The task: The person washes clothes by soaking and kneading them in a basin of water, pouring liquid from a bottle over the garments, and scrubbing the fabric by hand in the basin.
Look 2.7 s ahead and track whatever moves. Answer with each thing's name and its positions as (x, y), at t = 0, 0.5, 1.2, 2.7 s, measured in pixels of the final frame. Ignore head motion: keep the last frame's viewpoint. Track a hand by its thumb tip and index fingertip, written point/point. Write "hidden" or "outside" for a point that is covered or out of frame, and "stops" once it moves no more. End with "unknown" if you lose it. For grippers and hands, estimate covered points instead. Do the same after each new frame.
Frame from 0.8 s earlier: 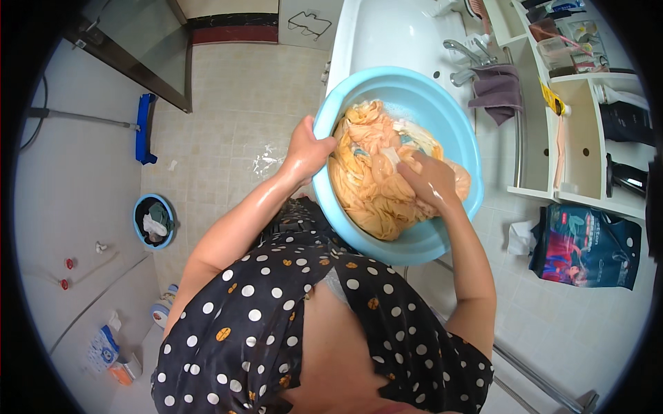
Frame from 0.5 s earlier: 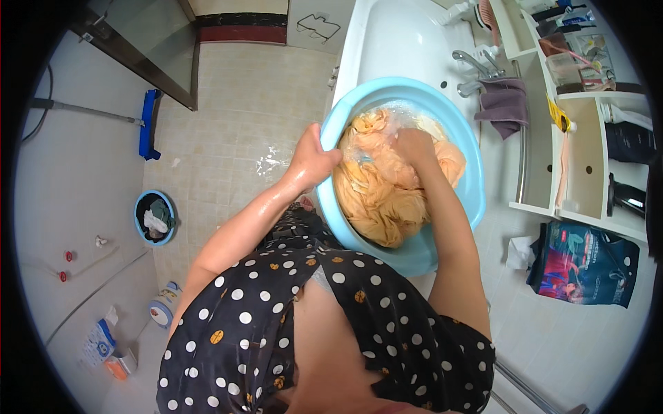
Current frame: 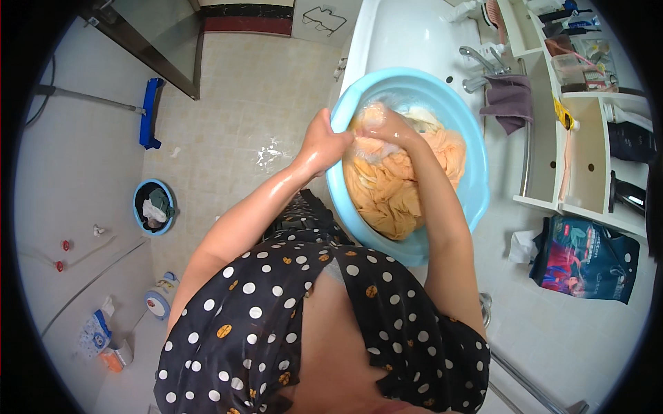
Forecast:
bundle of wet peach-colored clothes: (400, 172) (401, 174) (403, 173) (410, 160)
right hand: (361, 122)/(374, 109) (372, 197)/(375, 184) (381, 111)/(389, 112) (364, 166)/(361, 147)

